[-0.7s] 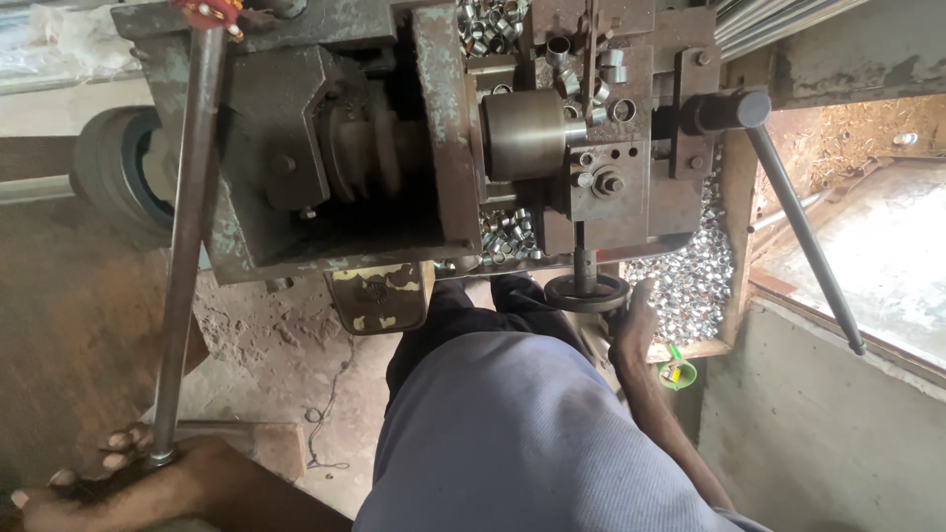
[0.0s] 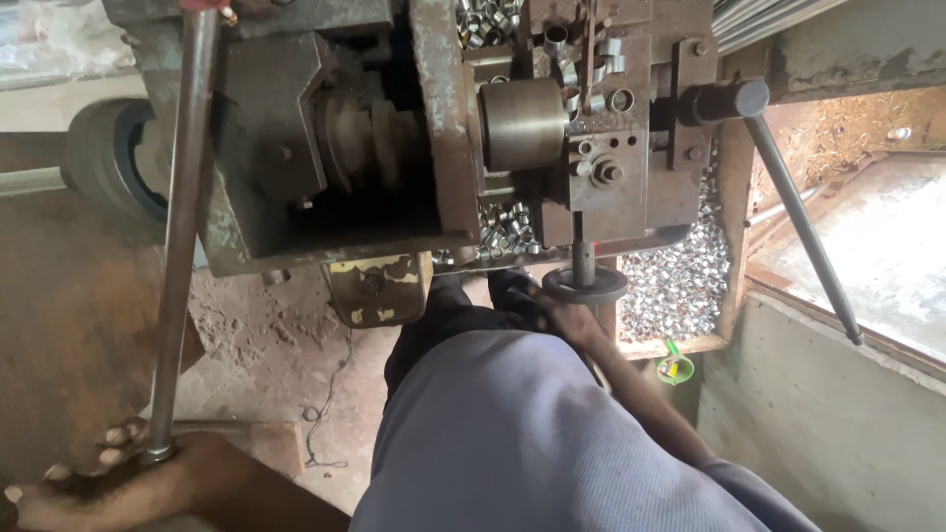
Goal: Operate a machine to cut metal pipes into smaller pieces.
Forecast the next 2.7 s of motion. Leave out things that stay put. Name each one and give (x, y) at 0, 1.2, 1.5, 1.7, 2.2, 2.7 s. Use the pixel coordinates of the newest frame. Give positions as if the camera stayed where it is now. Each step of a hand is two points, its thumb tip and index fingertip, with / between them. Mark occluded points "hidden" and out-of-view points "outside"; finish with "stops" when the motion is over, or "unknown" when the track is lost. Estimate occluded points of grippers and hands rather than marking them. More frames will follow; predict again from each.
left hand: (89, 460)/(24, 475) (86, 464)/(25, 478) (97, 461)/(26, 481) (88, 470)/(25, 486) (118, 446)/(25, 498) (135, 450)/(46, 505)
right hand: (550, 296)/(552, 312) (557, 312)/(553, 298) (633, 288)/(598, 291) (655, 285)/(611, 309) (545, 297)/(548, 293) (553, 303)/(550, 298)

